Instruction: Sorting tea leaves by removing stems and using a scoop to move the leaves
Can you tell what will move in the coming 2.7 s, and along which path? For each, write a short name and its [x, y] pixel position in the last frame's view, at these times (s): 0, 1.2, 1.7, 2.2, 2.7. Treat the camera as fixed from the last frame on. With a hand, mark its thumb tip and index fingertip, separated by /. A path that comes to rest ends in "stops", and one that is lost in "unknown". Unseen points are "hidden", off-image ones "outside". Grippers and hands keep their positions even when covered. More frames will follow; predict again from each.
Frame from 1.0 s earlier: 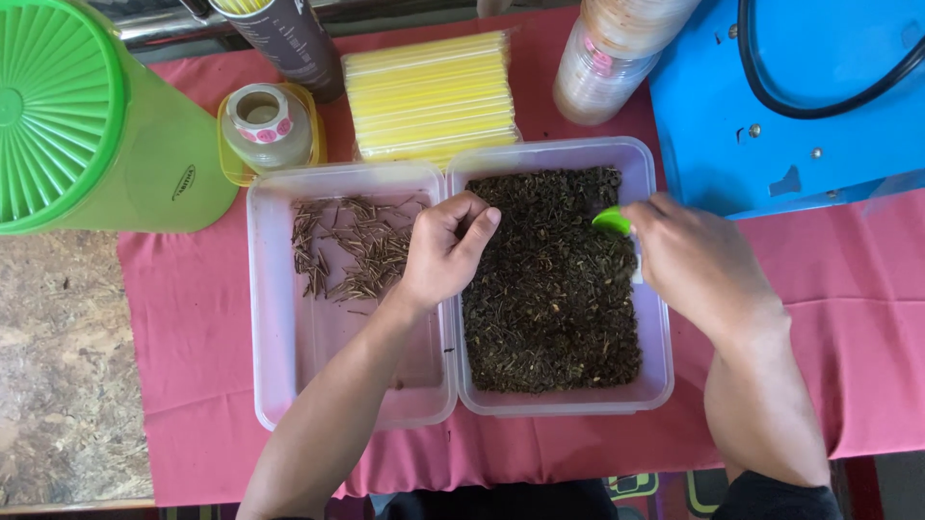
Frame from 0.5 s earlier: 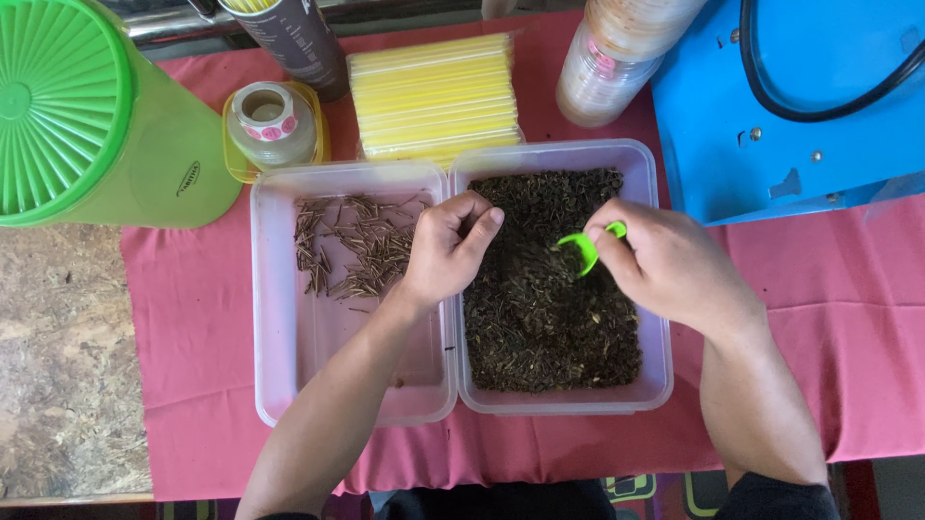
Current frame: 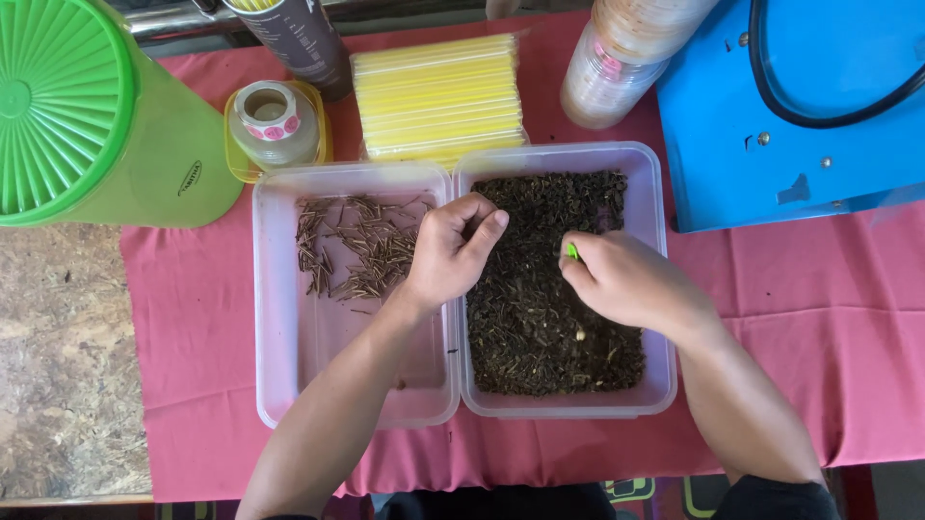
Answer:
green plastic scoop: [572, 251] [531, 296] [530, 302] [575, 242] [570, 238]
small dark tea stem piece: hidden hidden [504, 321] [525, 258] [523, 247]
left hand: [501, 209]/[496, 236] [492, 203]/[493, 226] [491, 205]/[496, 223] [513, 237]/[506, 250] [519, 252]/[514, 251]
right hand: [565, 259]/[578, 278] [550, 293]/[539, 307] [542, 278]/[540, 301] [607, 217]/[594, 231] [596, 220]/[585, 229]

